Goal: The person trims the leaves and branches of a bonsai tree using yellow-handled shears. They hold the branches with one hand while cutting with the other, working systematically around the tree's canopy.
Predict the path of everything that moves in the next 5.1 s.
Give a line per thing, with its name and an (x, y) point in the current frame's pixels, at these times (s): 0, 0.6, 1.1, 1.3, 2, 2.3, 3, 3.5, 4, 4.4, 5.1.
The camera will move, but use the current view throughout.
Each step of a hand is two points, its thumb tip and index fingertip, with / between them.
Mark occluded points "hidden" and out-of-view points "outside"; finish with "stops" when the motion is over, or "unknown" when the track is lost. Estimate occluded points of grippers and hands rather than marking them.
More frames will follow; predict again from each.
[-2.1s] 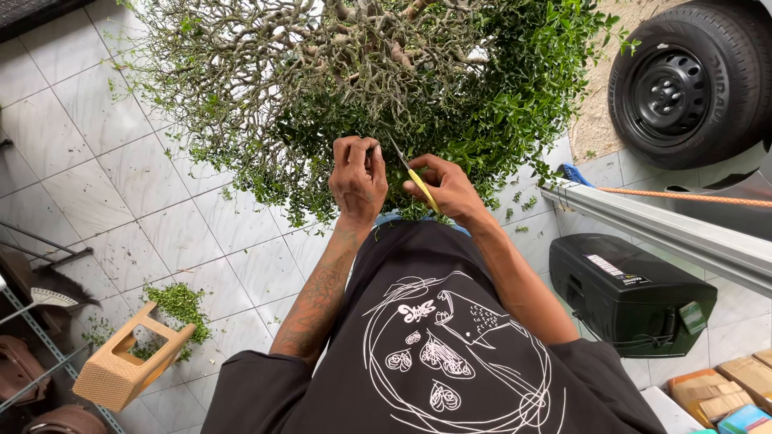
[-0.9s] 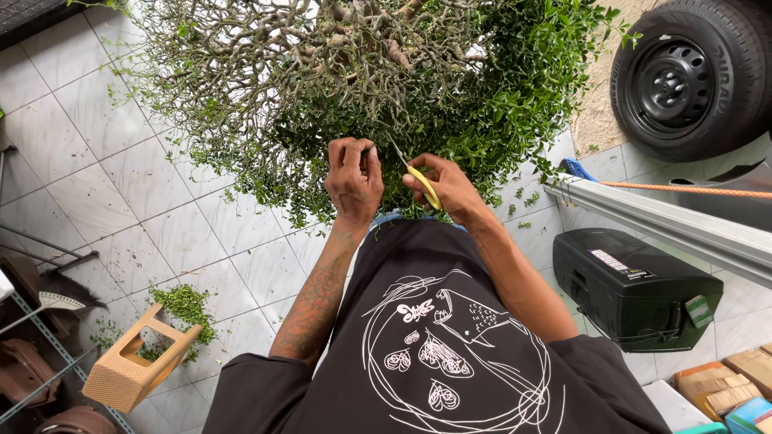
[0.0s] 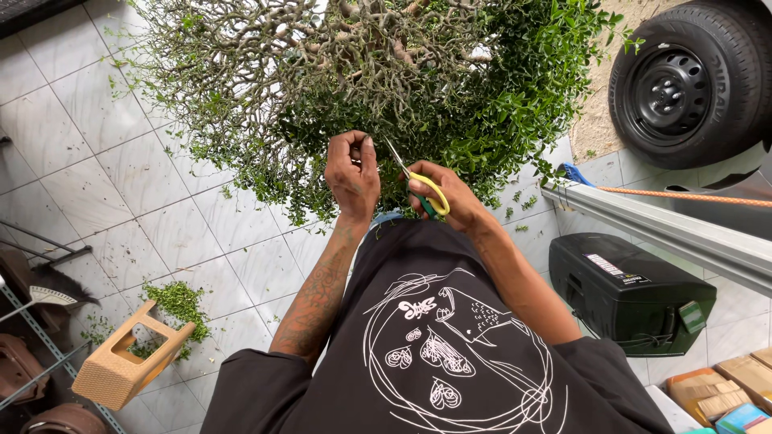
yellow and green handled shears: (417, 183) (423, 202) (432, 187) (432, 188) (434, 187) (437, 185) (441, 186) (429, 180) (429, 180) (419, 179) (429, 180)
left hand: (362, 138)/(363, 139) (361, 138)/(361, 136) (397, 147)/(386, 143) (393, 142)/(388, 143) (389, 142)/(399, 132) (386, 137)/(398, 133) (388, 135)/(393, 142) (397, 164)/(392, 152) (397, 145)/(393, 138) (394, 146)/(395, 139) (402, 145)/(393, 139)
right hand: (407, 184)/(403, 182) (420, 209)/(412, 199) (428, 194)/(424, 184) (427, 195)/(424, 185) (429, 195)/(426, 183) (432, 195)/(427, 183) (435, 196)/(431, 183) (417, 186)/(417, 175) (418, 182)/(418, 173) (418, 190)/(429, 164) (422, 188)/(434, 167)

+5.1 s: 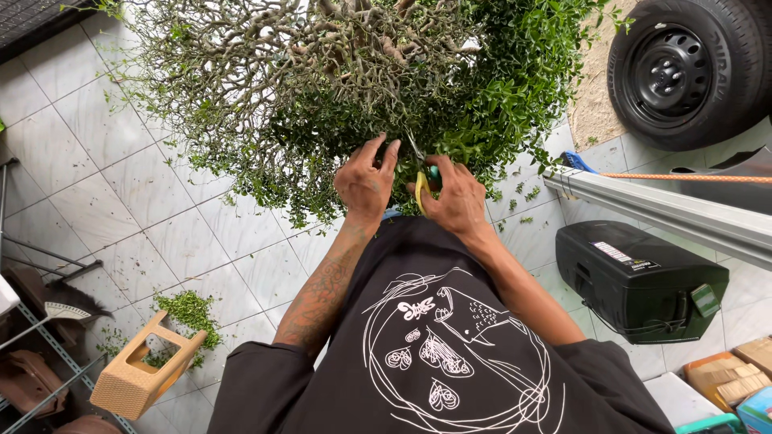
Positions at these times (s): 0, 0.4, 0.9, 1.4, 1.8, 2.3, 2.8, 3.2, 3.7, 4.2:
yellow and green handled shears: (423, 175) (420, 181) (415, 178) (418, 175) (409, 169) (408, 163) (412, 169) stops
left hand: (394, 141)/(385, 136) (391, 151)/(390, 151) (383, 121)/(363, 126) (361, 132)/(361, 131) (367, 137)/(368, 141) (364, 121)/(362, 125) (365, 121)/(368, 123) (364, 120)/(364, 122) (353, 119)/(354, 122) (383, 127)/(363, 127)
right hand: (416, 184)/(427, 162) (415, 190)/(420, 164) (402, 188)/(416, 164) (405, 183)/(419, 161) (396, 181)/(408, 155) (397, 177)/(413, 153) (403, 181)/(415, 159) (403, 184)/(415, 162) stops

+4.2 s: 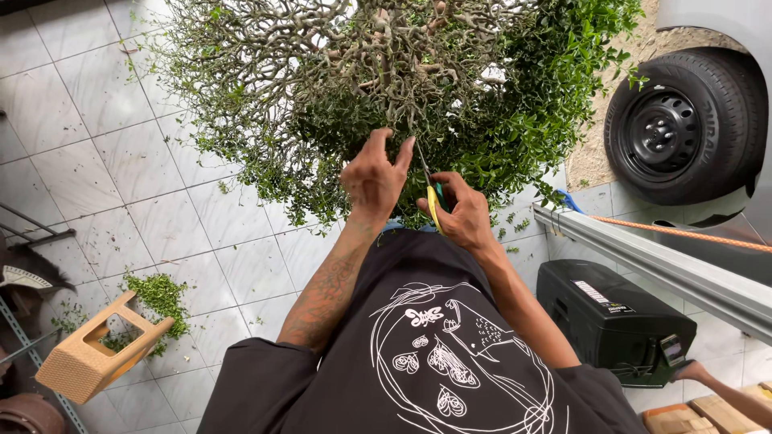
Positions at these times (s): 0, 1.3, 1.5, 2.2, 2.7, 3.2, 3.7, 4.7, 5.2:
yellow and green handled shears: (431, 188) (422, 186) (430, 187) (430, 189) (428, 190) (427, 192) (419, 194) (429, 207) (425, 208)
left hand: (411, 139)/(391, 135) (372, 148)/(381, 150) (380, 143)/(380, 140) (390, 140)/(389, 138) (382, 161)/(382, 167) (390, 148)/(388, 143) (380, 150)/(380, 149) (386, 143)/(377, 135) (382, 141)/(384, 132)
right hand: (421, 200)/(432, 178) (420, 179)/(406, 180) (429, 180)/(415, 180) (430, 185)/(415, 182) (428, 185)/(412, 182) (423, 192)/(412, 184) (407, 197)/(404, 187) (423, 210)/(416, 200) (416, 213)/(411, 202)

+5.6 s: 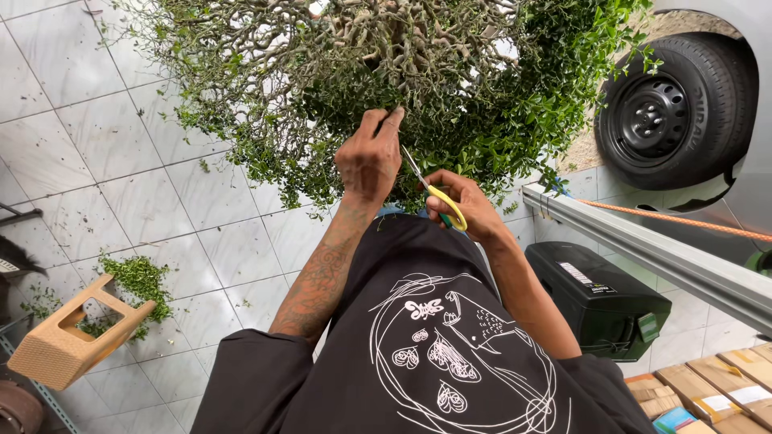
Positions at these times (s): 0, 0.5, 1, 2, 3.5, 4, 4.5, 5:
yellow and green handled shears: (435, 195) (436, 194) (437, 186) (440, 182) (432, 172) (443, 180) (443, 178) (432, 175)
left hand: (392, 122)/(403, 112) (391, 118)/(394, 123) (400, 135)/(389, 129) (405, 130)/(395, 124) (392, 130)/(391, 129) (389, 130)/(390, 123) stops
right hand: (427, 202)/(421, 189) (428, 200)/(422, 187) (431, 191)/(423, 180) (431, 187)/(425, 173) (421, 182)/(421, 161) (436, 194)/(431, 176) (437, 189)/(432, 174) (425, 178)/(415, 172)

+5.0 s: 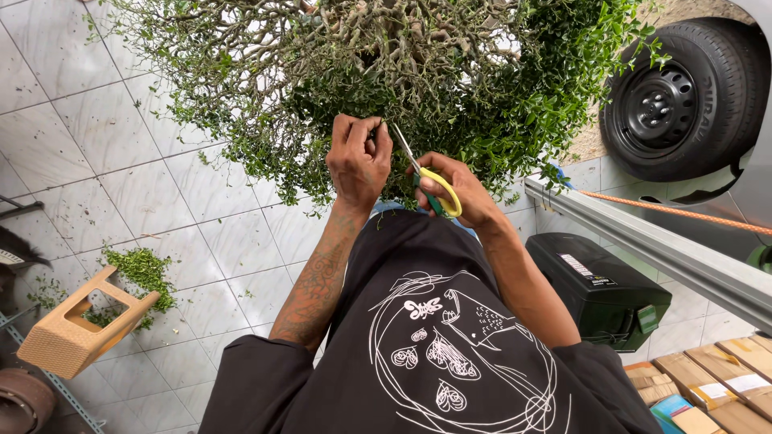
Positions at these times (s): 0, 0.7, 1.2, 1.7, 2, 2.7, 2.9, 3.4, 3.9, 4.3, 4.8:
left hand: (379, 125)/(379, 125) (377, 132)/(379, 138) (383, 124)/(385, 125) (382, 133)/(381, 139) (375, 122)/(376, 118) (370, 121)/(374, 118) (380, 128)/(377, 122) (375, 130)/(376, 132) (381, 115)/(383, 107) stops
right hand: (420, 182)/(410, 175) (410, 195)/(407, 182) (422, 196)/(417, 185) (422, 196)/(416, 186) (420, 196)/(415, 185) (422, 195)/(416, 185) (412, 186)/(409, 173) (403, 184)/(403, 166) (424, 202)/(419, 185) (424, 201)/(420, 183) (428, 193)/(421, 182)

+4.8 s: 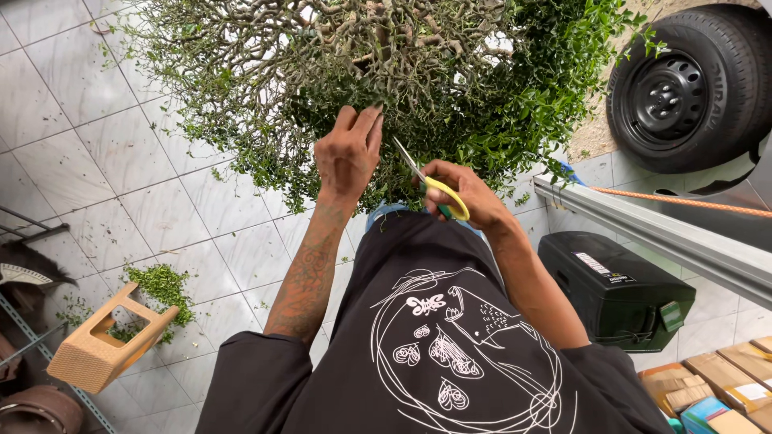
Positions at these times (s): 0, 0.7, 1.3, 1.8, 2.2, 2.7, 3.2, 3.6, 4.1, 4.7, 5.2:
yellow and green handled shears: (433, 186) (412, 160) (435, 190) (439, 202) (457, 203) (492, 210) (497, 215) (477, 216) (459, 215) (442, 207) (433, 202)
left hand: (375, 117)/(377, 112) (370, 117)/(372, 116) (373, 117)/(374, 116) (398, 148)/(395, 131) (403, 141)/(404, 122) (413, 121)/(419, 105) (405, 139)/(399, 142) (387, 98)/(371, 87) (378, 99)/(373, 95) (365, 115)/(369, 115) (377, 98)/(375, 99)
right hand: (424, 192)/(418, 182) (400, 163)/(398, 159) (427, 188)/(417, 186) (436, 205)/(423, 196) (451, 208)/(439, 193) (486, 217)/(473, 202) (491, 223)/(480, 208) (466, 228)/(460, 208) (448, 226)/(443, 205) (431, 216)/(430, 195) (420, 211)/(420, 190)

